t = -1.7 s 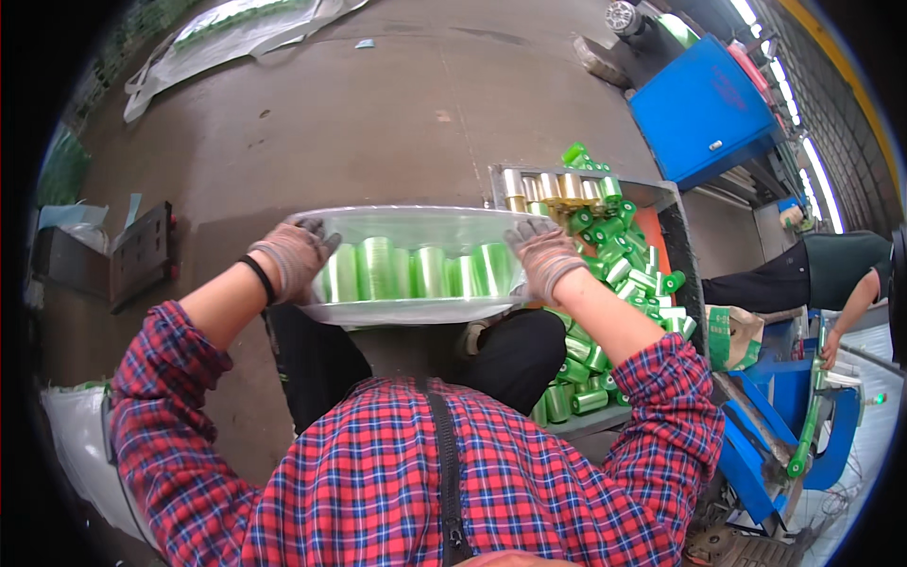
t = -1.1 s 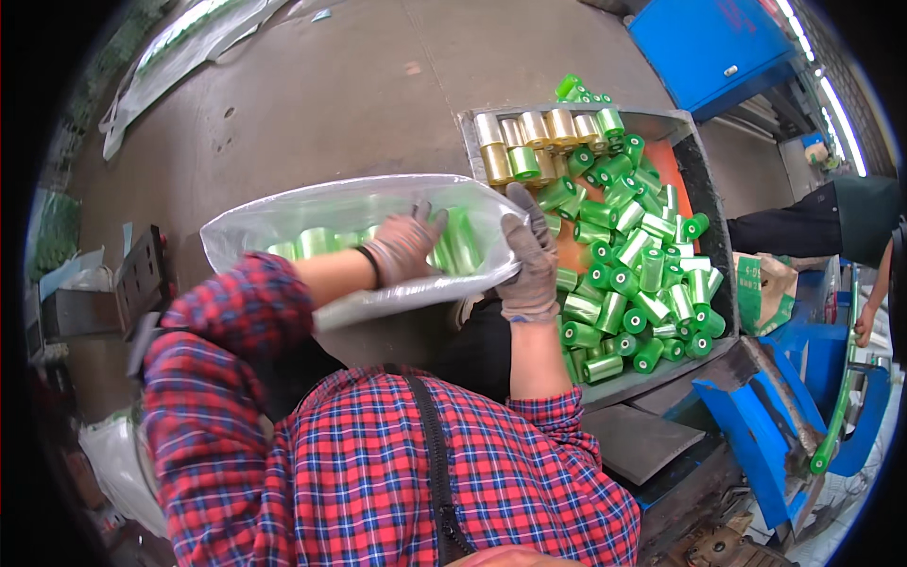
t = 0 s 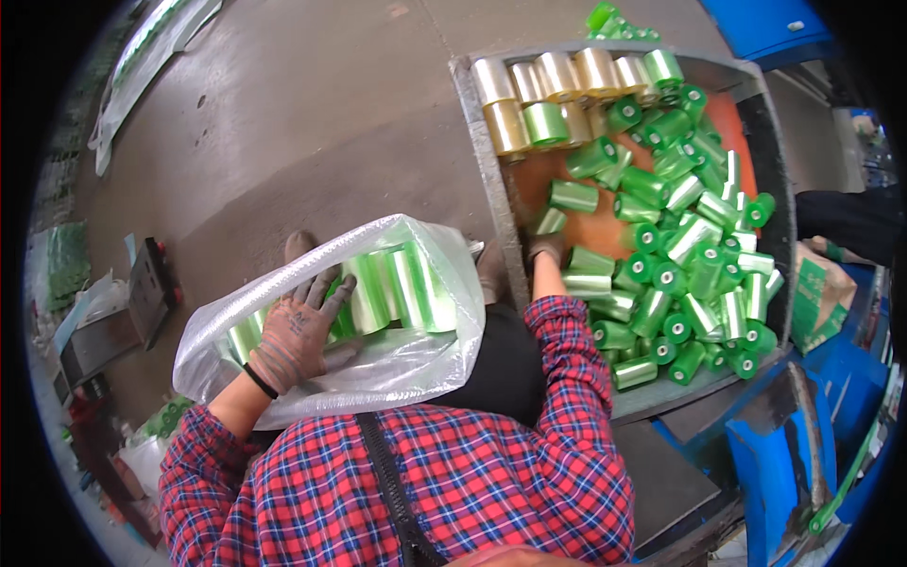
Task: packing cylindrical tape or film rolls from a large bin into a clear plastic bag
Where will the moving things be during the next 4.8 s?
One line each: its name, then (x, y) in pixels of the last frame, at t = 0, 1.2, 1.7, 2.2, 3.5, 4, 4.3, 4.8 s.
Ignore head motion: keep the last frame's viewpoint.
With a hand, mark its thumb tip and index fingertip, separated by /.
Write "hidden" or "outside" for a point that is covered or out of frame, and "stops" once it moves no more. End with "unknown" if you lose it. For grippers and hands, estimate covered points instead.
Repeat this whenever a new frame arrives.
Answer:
clear plastic bag: (337, 323) (335, 298) (326, 329) (368, 253) (317, 307) (344, 266) (365, 249) (371, 245)
green film roll: (574, 197) (574, 197) (568, 210) (373, 322) (312, 312) stops
green film roll: hidden hidden hidden hidden (570, 281) (627, 357) (287, 359) (245, 310)
left hand: (354, 343)/(350, 274) (278, 435)/(307, 413) (283, 352)/(301, 355) (351, 438)/(369, 412) (184, 422)/(183, 392) (275, 431)/(272, 403) (301, 403)/(313, 377) (191, 330)/(183, 288)
right hand: (534, 224)/(549, 234) (561, 101)/(563, 104) (576, 225)/(580, 212) (360, 333)/(391, 238) (584, 290)/(589, 273) (577, 380)/(591, 342) (282, 331)/(330, 252) (234, 314)/(288, 242)

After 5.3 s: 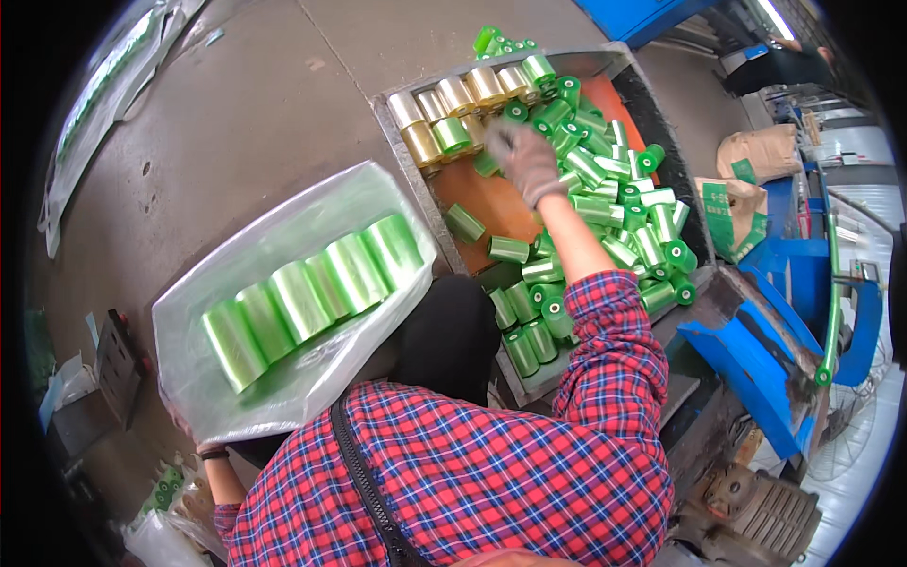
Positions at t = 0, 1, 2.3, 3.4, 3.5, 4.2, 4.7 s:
clear plastic bag: (295, 309) (286, 313) (295, 284) (284, 346) (280, 349) (295, 333) (296, 286)
green film roll: hidden (530, 227) (324, 283) hidden hidden (323, 285) (323, 285)
left hand: (196, 390)/(168, 378) (129, 365)/(113, 339) (319, 299)/(282, 258) (263, 390)/(247, 355) (260, 392)/(244, 358) (308, 346)/(270, 311) (318, 312)/(283, 272)
right hand: (487, 145)/(494, 141) (508, 241)/(521, 237) (371, 261)/(369, 220) (607, 180)/(615, 172) (603, 178)/(615, 171) (489, 168)/(496, 153) (507, 267)/(521, 257)

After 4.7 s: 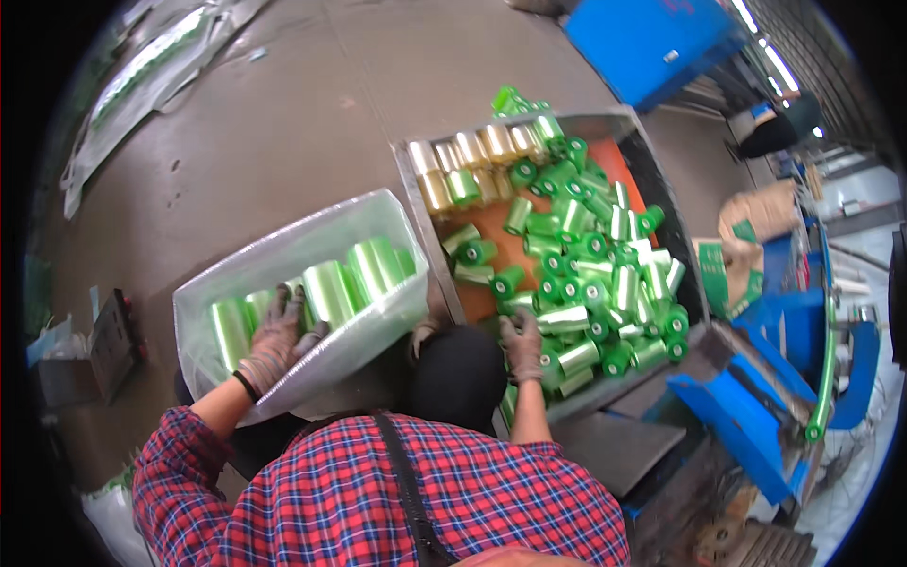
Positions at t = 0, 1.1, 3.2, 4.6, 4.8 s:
clear plastic bag: (305, 305) (311, 322) (290, 329) (292, 326) (304, 314)
green film roll: (519, 305) (545, 281) hidden (277, 321) (277, 321)
green film roll: hidden hidden hidden (522, 278) (555, 285)
left hand: (322, 330)/(295, 289) (318, 370)/(300, 303) (147, 329)/(153, 332) (242, 383)/(252, 334) (245, 375)/(259, 333)
right hand: (503, 319)/(518, 311) (563, 277)/(541, 255) (493, 217)/(505, 230) (520, 278)/(537, 270) (547, 307)/(546, 283)

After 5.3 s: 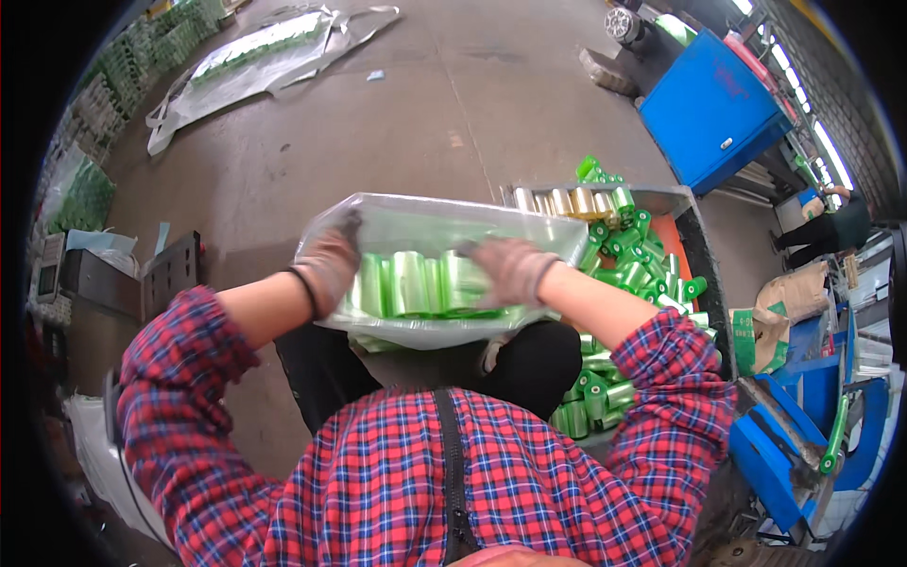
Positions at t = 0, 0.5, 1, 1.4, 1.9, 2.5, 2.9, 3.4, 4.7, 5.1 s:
clear plastic bag: (439, 272) (458, 264) (436, 296) (412, 321) (439, 270) (426, 278) (431, 277) (493, 244) (362, 336) (377, 310)
green film roll: (468, 279) (361, 250) (347, 270) stops
green film roll: (545, 311) (545, 311) (545, 311) (541, 308) (528, 224) (517, 251) (540, 240) stops
green film roll: (579, 341) (579, 341) (579, 341) (579, 341) (579, 341) (579, 341) (579, 341) (574, 334) (384, 279) (384, 279)
green film roll: (542, 280) (542, 280) (542, 280) (542, 280) hidden hidden hidden hidden (555, 297) (587, 310)
left hand: (333, 268)/(352, 251) (340, 220)/(348, 211) (339, 244)/(346, 231) (315, 256)/(311, 243) (340, 242)/(349, 229) (301, 231)/(308, 209) (263, 227)/(269, 206) (418, 257)/(428, 190) (288, 263)/(290, 259) (264, 272)/(264, 256)
right hand: (481, 305)/(468, 247) (344, 265)/(372, 239) (568, 268)/(575, 267) (537, 313)/(550, 306) (529, 259)/(532, 217) (516, 242)/(548, 228) (593, 275)/(598, 276) (584, 337)/(578, 341) (531, 291)/(534, 305) (587, 335)/(561, 319)

